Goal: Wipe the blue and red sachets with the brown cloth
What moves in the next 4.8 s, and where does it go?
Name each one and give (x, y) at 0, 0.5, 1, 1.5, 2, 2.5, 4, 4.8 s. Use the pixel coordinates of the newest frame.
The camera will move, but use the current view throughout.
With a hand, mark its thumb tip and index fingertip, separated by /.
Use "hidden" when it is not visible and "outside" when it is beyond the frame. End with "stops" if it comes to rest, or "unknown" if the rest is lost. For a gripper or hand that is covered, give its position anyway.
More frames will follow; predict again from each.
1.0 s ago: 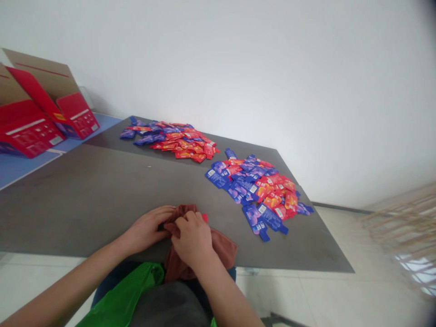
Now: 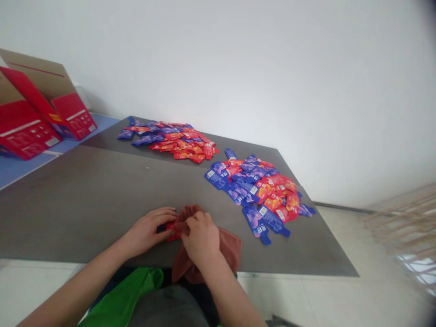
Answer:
brown cloth: (206, 245) (202, 248) (199, 245) (199, 245) (202, 244) (204, 243) (222, 249) (233, 251)
red sachet: (175, 230) (173, 233) (205, 220) (203, 220) (203, 219) (174, 230) (194, 221) (240, 211)
left hand: (176, 232)/(181, 222) (173, 232)/(182, 222) (172, 232)/(181, 221) (172, 231)/(179, 220) (171, 230)/(176, 221) (174, 232)/(178, 221) (175, 231)/(181, 223) (231, 219)/(223, 216)
right hand: (186, 227)/(190, 229) (182, 225)/(184, 226) (177, 226)/(181, 226) (174, 226)/(179, 227) (177, 225)/(182, 224) (181, 224)/(186, 223) (221, 211)/(221, 213) (215, 246)/(214, 249)

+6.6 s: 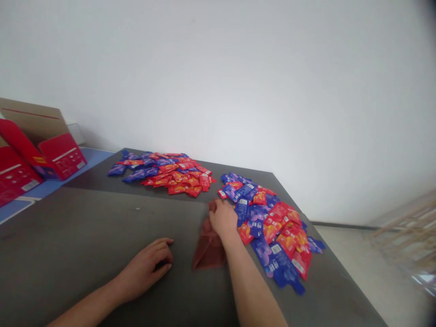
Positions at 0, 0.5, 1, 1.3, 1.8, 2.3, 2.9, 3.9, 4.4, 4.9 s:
brown cloth: (212, 243) (211, 250) (215, 245) (214, 245) (215, 247) (213, 248) (209, 270) (201, 294) (200, 309) (194, 303)
red sachet: hidden (207, 181) (207, 181) (207, 181) (205, 185) (203, 189) (185, 213) (157, 275) (171, 282) (160, 279)
right hand: (216, 210)/(217, 206) (198, 232)/(197, 231) (194, 239)/(194, 235) (194, 238)/(194, 235) (194, 236)/(194, 233) (196, 233)/(195, 234) (203, 242)/(203, 238) (169, 281)/(174, 276) (187, 285)/(187, 277) (176, 281)/(178, 277)

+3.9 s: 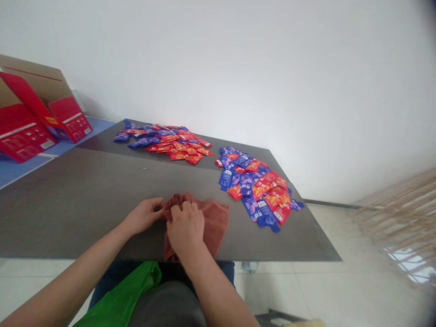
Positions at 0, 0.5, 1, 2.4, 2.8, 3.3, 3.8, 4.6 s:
brown cloth: (198, 225) (197, 233) (192, 230) (217, 231) (217, 230) (219, 231) (214, 232) (229, 235)
red sachet: (164, 208) (175, 214) (166, 212) (181, 217) stops
right hand: (173, 215)/(177, 213) (187, 218)/(187, 215) (178, 215)/(180, 214) (200, 212)/(201, 211) (204, 214)/(202, 214) (207, 214)/(206, 214) (200, 218)/(200, 218) (219, 219)/(219, 218)

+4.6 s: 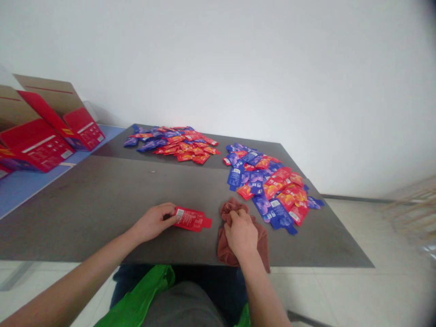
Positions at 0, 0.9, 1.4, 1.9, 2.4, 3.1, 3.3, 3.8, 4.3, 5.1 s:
brown cloth: (240, 237) (241, 239) (241, 238) (216, 229) (216, 212) (200, 216) (216, 201) (213, 204) (216, 202) (202, 219)
red sachet: (191, 219) (187, 220) (186, 208) (183, 204) (187, 207) (171, 211) (185, 207) (185, 207) (186, 207) (175, 214)
left hand: (180, 217)/(176, 223) (171, 229)/(180, 216) (179, 214)/(175, 216) (183, 210)/(178, 213) stops
right hand: (229, 220)/(229, 219) (230, 222)/(230, 220) (230, 222)/(229, 220) (202, 217)/(201, 216) (205, 192)/(205, 191) (183, 206)/(185, 205) (204, 191)/(204, 190) (203, 192)/(203, 192) (204, 192)/(204, 190) (186, 206)/(188, 205)

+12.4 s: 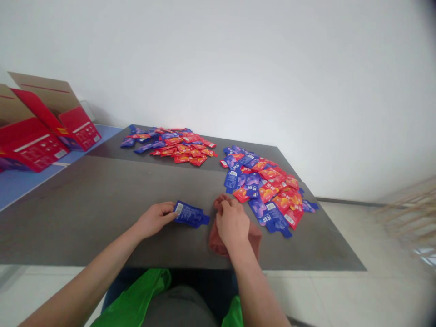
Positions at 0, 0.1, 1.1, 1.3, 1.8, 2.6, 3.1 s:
brown cloth: (232, 231) (199, 222) (212, 225) (212, 232) (203, 230) (231, 233) (234, 234)
blue sachet: (190, 214) (176, 210) (185, 212) (185, 215) (179, 219) (191, 218) (193, 219)
right hand: (217, 210)/(216, 209) (189, 211)/(190, 208) (200, 212)/(200, 211) (200, 218)/(200, 216) (193, 215)/(193, 215) (215, 213)/(215, 212) (219, 217)/(219, 215)

